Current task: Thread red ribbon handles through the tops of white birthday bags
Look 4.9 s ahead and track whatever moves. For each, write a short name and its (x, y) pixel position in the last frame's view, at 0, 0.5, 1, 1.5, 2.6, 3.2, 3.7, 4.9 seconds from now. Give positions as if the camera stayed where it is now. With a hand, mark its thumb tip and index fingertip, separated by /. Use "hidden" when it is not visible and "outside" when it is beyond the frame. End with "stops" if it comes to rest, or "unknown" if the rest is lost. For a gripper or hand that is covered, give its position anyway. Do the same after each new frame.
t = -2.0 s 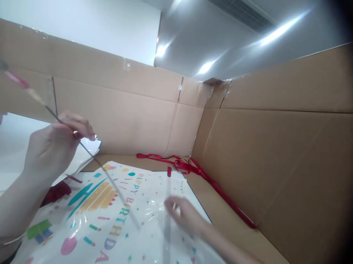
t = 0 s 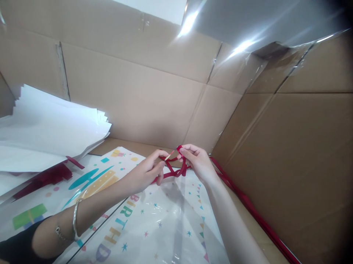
thin metal threading rod: (130, 197) (133, 196) (135, 193) (133, 199) (130, 208) (134, 213) (135, 213) (96, 202)
left hand: (166, 161)/(170, 159) (165, 165)/(171, 162) (164, 168)/(171, 164) (170, 162)/(170, 168) (154, 153)/(154, 158) (157, 164)/(158, 169) (158, 162)/(158, 169) (151, 143)/(141, 141)
right hand: (180, 148)/(178, 151) (177, 151)/(178, 154) (176, 153)/(177, 156) (170, 161)/(170, 165) (166, 163)/(164, 158) (163, 165)/(162, 168) (162, 170)/(161, 174) (164, 180)/(158, 177)

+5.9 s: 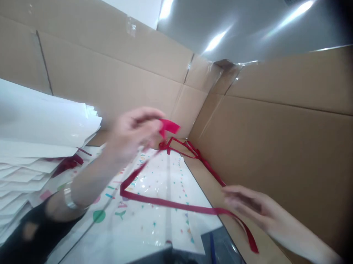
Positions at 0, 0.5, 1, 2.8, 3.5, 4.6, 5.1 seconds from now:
red ribbon handle: (131, 144) (249, 216) (201, 213) hidden (191, 219) (181, 225) (182, 231)
thin metal threading rod: (186, 183) (229, 200) (210, 223) hidden (187, 250) outside outside
right hand: (230, 204)/(221, 194) (219, 225)/(204, 212) (222, 260)/(217, 252) unknown

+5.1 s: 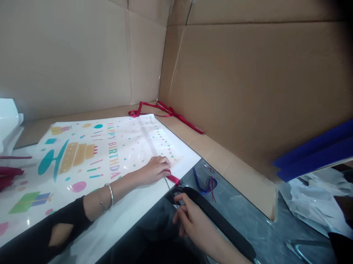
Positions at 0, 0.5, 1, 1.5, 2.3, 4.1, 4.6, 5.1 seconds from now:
white Happy Birthday bag: (97, 165) (97, 165) (97, 165) (97, 165) (97, 165) (104, 170) (130, 118) (100, 79)
red ribbon handle: (173, 179) (175, 182) (172, 176) (173, 178) (172, 179) hidden (166, 146) (125, 100)
thin metal threading rod: (176, 202) (177, 201) (176, 191) (174, 191) hidden hidden hidden hidden
left hand: (170, 172)/(168, 175) (176, 176)/(183, 164) (178, 179)/(184, 158) stops
right hand: (177, 208)/(173, 203) (180, 207)/(174, 202) (177, 196)/(174, 192) (178, 204)/(176, 202) (173, 200)/(175, 206) (130, 111)/(132, 113) (130, 49)/(131, 53) (135, 95)/(136, 105)

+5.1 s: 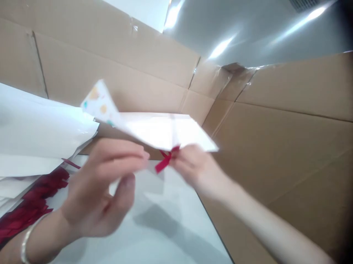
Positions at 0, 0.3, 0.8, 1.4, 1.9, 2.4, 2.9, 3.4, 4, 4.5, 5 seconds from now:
white Happy Birthday bag: (154, 128) (107, 163) (117, 177) (117, 179) (116, 179) (116, 182) (137, 156) (128, 156) (114, 160) (118, 161) (114, 160)
red ribbon handle: (165, 160) (140, 228) (146, 245) (155, 248) (158, 241) (160, 231) (162, 126) (125, 117) (78, 114) (83, 119) (80, 121)
left hand: (134, 168)/(152, 163) (150, 175)/(154, 165) (158, 189)/(160, 181) (158, 191)/(160, 182) (159, 190)/(162, 182) (153, 234)/(156, 227) (162, 134)/(158, 138) (132, 125)/(123, 126) (74, 118)/(78, 116) (76, 122)/(73, 120) (74, 123)/(71, 122)
right hand: (176, 162)/(173, 167) (148, 227)/(149, 232) (157, 251)/(149, 253) (159, 251)/(148, 241) (166, 241)/(151, 234) (165, 228)/(159, 228) (170, 139)/(170, 133) (194, 128)/(198, 120) (194, 136)/(189, 137) (188, 139)/(186, 136) (188, 136)/(187, 133)

